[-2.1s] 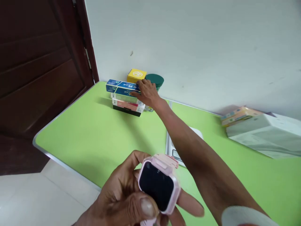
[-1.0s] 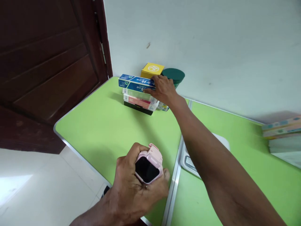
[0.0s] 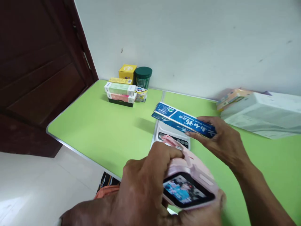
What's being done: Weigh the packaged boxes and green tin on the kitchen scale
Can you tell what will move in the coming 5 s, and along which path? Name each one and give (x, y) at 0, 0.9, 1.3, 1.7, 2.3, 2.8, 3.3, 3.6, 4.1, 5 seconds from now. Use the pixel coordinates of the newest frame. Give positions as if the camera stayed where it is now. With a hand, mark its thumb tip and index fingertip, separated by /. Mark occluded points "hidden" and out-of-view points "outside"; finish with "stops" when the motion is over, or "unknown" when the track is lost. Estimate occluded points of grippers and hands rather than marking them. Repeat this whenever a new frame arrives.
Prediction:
pink smartwatch: (187, 188) (165, 159) (176, 171) (170, 176) (169, 185) (160, 161) (158, 160) stops
blue toothpaste box: (183, 122) (180, 125) (178, 125) (178, 125) (175, 125) (180, 127) (177, 123) (193, 127) (266, 135) (267, 136)
left hand: (192, 186)/(181, 161) (175, 167)/(175, 159) (186, 181)/(186, 170) (175, 186)/(176, 171) (175, 189)/(180, 180) (162, 156)/(160, 146) (163, 111)/(152, 103) (177, 112)/(167, 107) (253, 138)/(230, 121) (150, 116)/(140, 103)
right hand: (189, 130)/(195, 121) (187, 134)/(189, 125) (185, 135)/(188, 123) (187, 134)/(189, 122) (183, 131)/(189, 117) (221, 136)/(224, 127) unknown

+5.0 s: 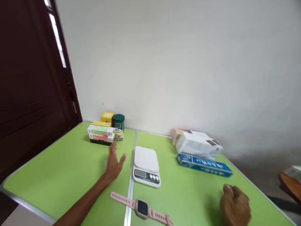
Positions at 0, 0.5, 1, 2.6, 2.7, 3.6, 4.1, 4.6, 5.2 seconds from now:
pale green and white box: (101, 130) (101, 130) (100, 131) (145, 157) (146, 157) (205, 158) stops
left hand: (125, 154)/(117, 142) (93, 135)/(91, 133) (93, 134)/(89, 131) (131, 167)/(130, 151) (132, 164)/(129, 149) (192, 160)/(187, 150) (156, 155)/(153, 143) (92, 139)/(85, 137) (97, 140)/(96, 139)
right hand: (223, 180)/(221, 177) (113, 134)/(117, 131) unknown

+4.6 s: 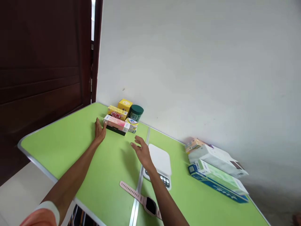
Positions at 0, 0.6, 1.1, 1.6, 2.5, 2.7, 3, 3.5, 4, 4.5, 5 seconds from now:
pink and white box: (117, 123) (119, 127) (159, 148) (163, 160) (198, 171) (222, 176) (226, 171) (226, 173) stops
black and white RiO box: (116, 131) (116, 131) (116, 131) (116, 131) (116, 131) (116, 131) (116, 131) (116, 131) (118, 130) (122, 132) (178, 156)
left hand: (106, 122)/(98, 118) (110, 125)/(109, 123) (143, 157)/(141, 141) (145, 165)/(142, 147) (180, 181)/(176, 158) (212, 186)/(203, 162) (217, 181)/(208, 160) (143, 141)/(138, 128) (113, 129)/(106, 123) (118, 130)/(110, 123) (173, 160)/(161, 143)
right hand: (132, 142)/(135, 137) (125, 134)/(128, 129) (172, 159)/(173, 154) unknown

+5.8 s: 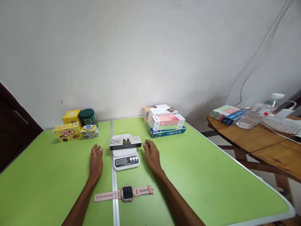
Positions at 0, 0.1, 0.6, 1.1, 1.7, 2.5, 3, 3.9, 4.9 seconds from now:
black and white RiO box: (126, 143) (126, 143) (133, 137) (168, 116) stops
small yellow and white soap box: (89, 131) (89, 131) (89, 131) (89, 131) (89, 131) (92, 134) (93, 139) (121, 145) (120, 145)
left hand: (100, 148)/(97, 144) (101, 149)/(98, 144) (125, 145)/(118, 135) (164, 125)/(154, 113) (99, 143)/(92, 137) (91, 142)/(85, 136) (90, 145)/(88, 139) (115, 155)/(114, 144) (136, 212)/(133, 195)
right hand: (144, 144)/(144, 141) (145, 143)/(143, 142) (151, 141)/(148, 135) (184, 116)/(179, 114) (154, 141)/(154, 134) (92, 137)/(96, 130) (96, 144)/(96, 137) (127, 152)/(127, 142) (124, 150)/(125, 138)

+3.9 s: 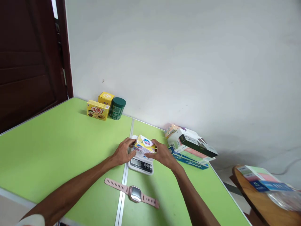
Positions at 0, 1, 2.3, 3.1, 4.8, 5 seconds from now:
small yellow and white soap box: (145, 146) (145, 146) (149, 147) (207, 173) (203, 172) (203, 172)
yellow snack box with red logo: (97, 110) (97, 110) (97, 110) (97, 110) (100, 114) (97, 121)
left hand: (135, 151)/(137, 141) (138, 211)/(139, 194) (145, 152)/(148, 139) (198, 178)/(199, 163) (95, 121)/(90, 113) (93, 128)/(86, 118)
right hand: (146, 154)/(148, 145) (146, 152)/(149, 140) (153, 158)/(155, 147) (212, 183)/(210, 174) unknown

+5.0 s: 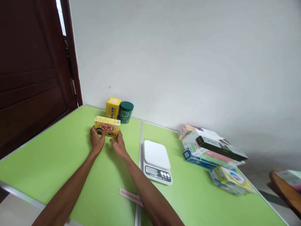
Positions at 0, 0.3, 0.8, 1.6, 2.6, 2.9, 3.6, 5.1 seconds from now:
small yellow and white soap box: (231, 181) (231, 181) (231, 181) (231, 181) (240, 180) (242, 180) (238, 179) (238, 179)
yellow snack box with red logo: (107, 127) (136, 135) (164, 153) (167, 153) (215, 166) (221, 168) (209, 165) (209, 165)
green round tin: (126, 112) (126, 112) (126, 112) (126, 112) (126, 112) (126, 112) (126, 112) (143, 124)
left hand: (103, 134)/(96, 125) (125, 149)/(119, 134) (143, 163)/(144, 145) (159, 152)/(159, 133) (214, 166)/(208, 156) (219, 168)/(214, 153) (122, 131)/(117, 123) (144, 136)/(133, 122)
right hand: (111, 141)/(119, 126) (142, 151)/(151, 134) (169, 171)/(174, 155) (183, 176)/(180, 169) unknown

